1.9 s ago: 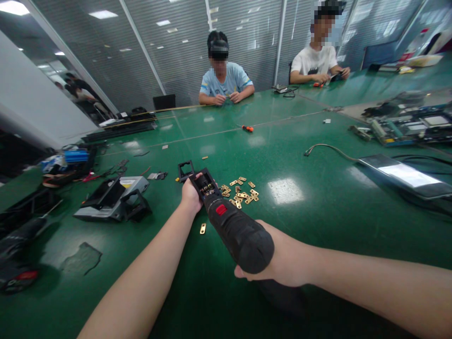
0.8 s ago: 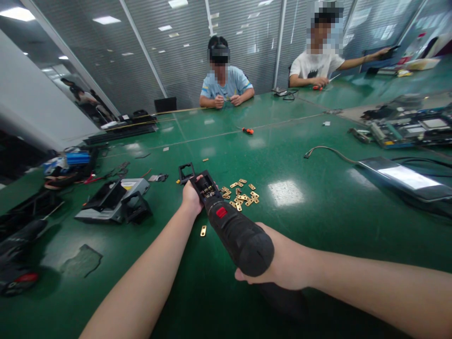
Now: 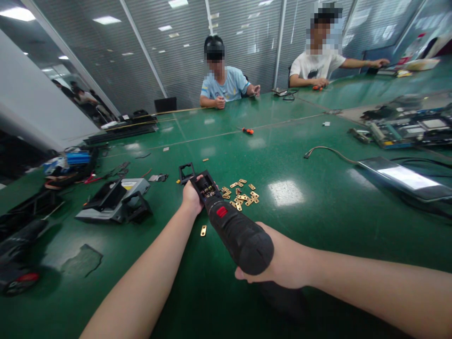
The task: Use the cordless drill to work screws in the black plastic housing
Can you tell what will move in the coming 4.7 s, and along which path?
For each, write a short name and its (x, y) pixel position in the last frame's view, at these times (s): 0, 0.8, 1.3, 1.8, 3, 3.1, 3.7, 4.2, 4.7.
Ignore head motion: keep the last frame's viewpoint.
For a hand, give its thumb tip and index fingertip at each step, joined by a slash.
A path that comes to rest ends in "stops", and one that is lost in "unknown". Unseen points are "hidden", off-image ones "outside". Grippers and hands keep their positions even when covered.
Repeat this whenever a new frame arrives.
right hand: (237, 286)/(243, 261) (236, 285)/(242, 260) (237, 285)/(238, 262) (236, 285)/(242, 264) (235, 284)/(241, 263) (236, 285)/(242, 264) (234, 288)/(241, 260) (234, 290)/(237, 261) (230, 293)/(232, 259)

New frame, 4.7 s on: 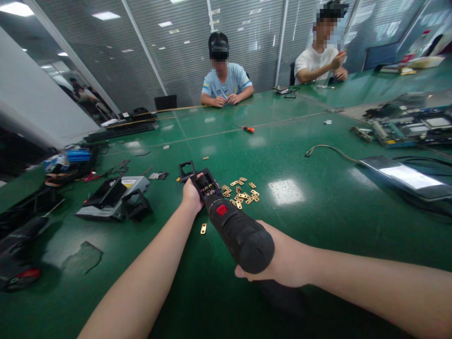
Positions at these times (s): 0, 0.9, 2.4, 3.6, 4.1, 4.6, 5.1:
right hand: (229, 291)/(232, 257) (229, 291)/(233, 257) (236, 285)/(232, 258) (237, 283)/(235, 256) (234, 286)/(236, 260) (234, 287)/(241, 261) (227, 291)/(233, 257)

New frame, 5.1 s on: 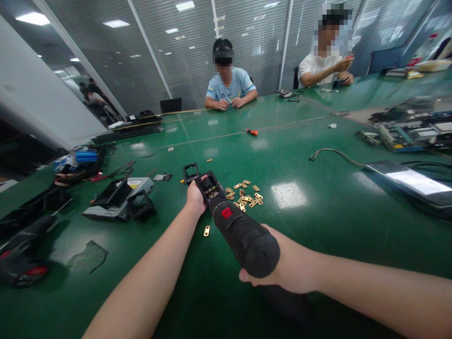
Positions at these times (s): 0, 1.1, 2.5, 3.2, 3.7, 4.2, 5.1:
right hand: (232, 295)/(238, 260) (236, 289)/(244, 263) (238, 287)/(247, 264) (235, 291)/(246, 265) (241, 285)/(247, 263) (234, 292)/(237, 260) (237, 290)/(244, 262)

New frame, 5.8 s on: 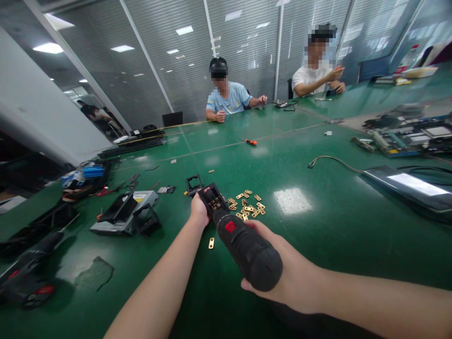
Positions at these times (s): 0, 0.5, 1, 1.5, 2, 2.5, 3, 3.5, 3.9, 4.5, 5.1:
black and red cordless drill: (247, 250) (251, 245) (251, 247) (260, 237) (254, 243) (253, 245) (255, 244) stops
right hand: (246, 291)/(236, 228) (244, 291)/(234, 215) (246, 288)/(237, 211) (258, 278)/(243, 204) (252, 278)/(235, 213) (255, 278)/(236, 213) (255, 276)/(235, 214) (255, 276)/(237, 213) (255, 278)/(236, 212) (255, 278)/(236, 213) (251, 279)/(235, 219)

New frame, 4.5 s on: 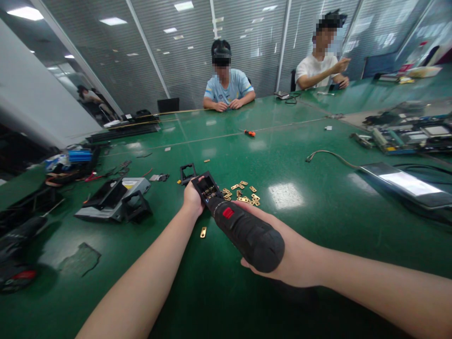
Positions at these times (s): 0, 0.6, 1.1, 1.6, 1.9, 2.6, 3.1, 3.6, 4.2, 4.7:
right hand: (245, 267)/(229, 202) (241, 269)/(228, 208) (241, 269)/(227, 209) (241, 269)/(228, 207) (241, 267)/(229, 208) (242, 273)/(233, 240) (242, 276)/(249, 260) (244, 275)/(251, 260) (244, 273)/(255, 260) (244, 276)/(258, 259)

